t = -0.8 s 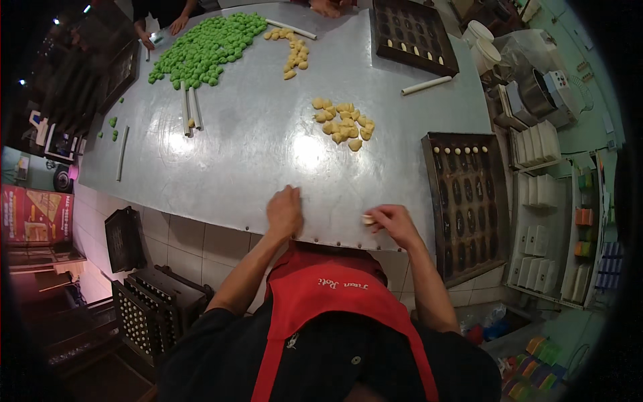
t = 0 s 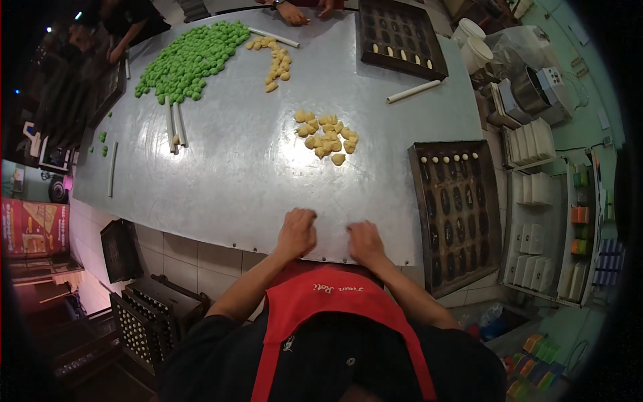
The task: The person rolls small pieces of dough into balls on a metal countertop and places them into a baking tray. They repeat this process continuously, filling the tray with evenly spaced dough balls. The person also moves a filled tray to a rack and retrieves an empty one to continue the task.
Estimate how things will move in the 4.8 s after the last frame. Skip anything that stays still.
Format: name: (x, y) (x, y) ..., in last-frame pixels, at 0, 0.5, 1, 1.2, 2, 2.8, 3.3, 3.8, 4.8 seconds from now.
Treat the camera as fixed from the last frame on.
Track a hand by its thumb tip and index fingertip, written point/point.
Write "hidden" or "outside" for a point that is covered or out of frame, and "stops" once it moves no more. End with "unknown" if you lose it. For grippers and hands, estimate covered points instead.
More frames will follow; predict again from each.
small pale dough ball: hidden hidden hidden hidden hidden (433, 220) (418, 199) (428, 198) (428, 198)
small pale dough ball: (339, 159) (339, 159) (339, 159) (339, 159) (339, 159) (339, 159) (339, 159) (347, 169) hidden
left hand: (307, 224)/(313, 217) (303, 227)/(306, 220) (295, 227)/(300, 220) (299, 195)/(303, 189) (275, 219)/(272, 216) (415, 181)/(418, 176) (323, 178)/(315, 171) (345, 169)/(335, 172) (283, 212)/(281, 208)
right hand: (353, 234)/(349, 228) (357, 233)/(353, 226) (360, 232)/(357, 228) (355, 203)/(352, 197) (365, 222)/(365, 215) (433, 221)/(438, 216) (418, 203)/(422, 196) (411, 212)/(418, 197) (395, 226)/(395, 218)

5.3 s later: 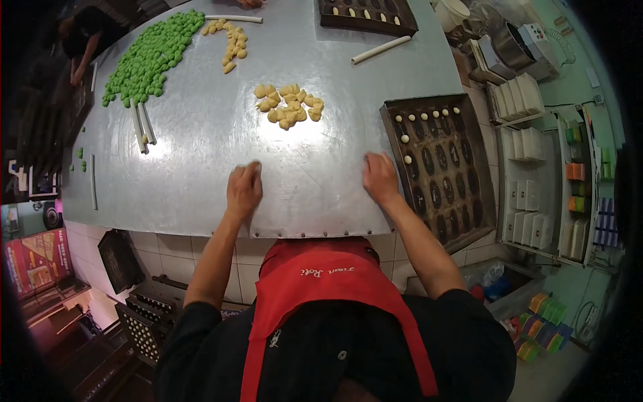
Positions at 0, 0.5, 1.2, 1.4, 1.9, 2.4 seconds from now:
small pale dough ball: hidden hidden hidden (270, 205) (415, 178) (405, 184)
left hand: (256, 174)/(257, 165) (259, 174)/(261, 167) (251, 193)/(249, 190) (273, 204)/(270, 198) (411, 177)/(415, 173) (390, 170)/(398, 158)
right hand: (369, 164)/(366, 157) (357, 165)/(353, 159) (351, 187)/(352, 182) (340, 202)/(341, 197) (419, 205)/(424, 198) (408, 208)/(414, 199)

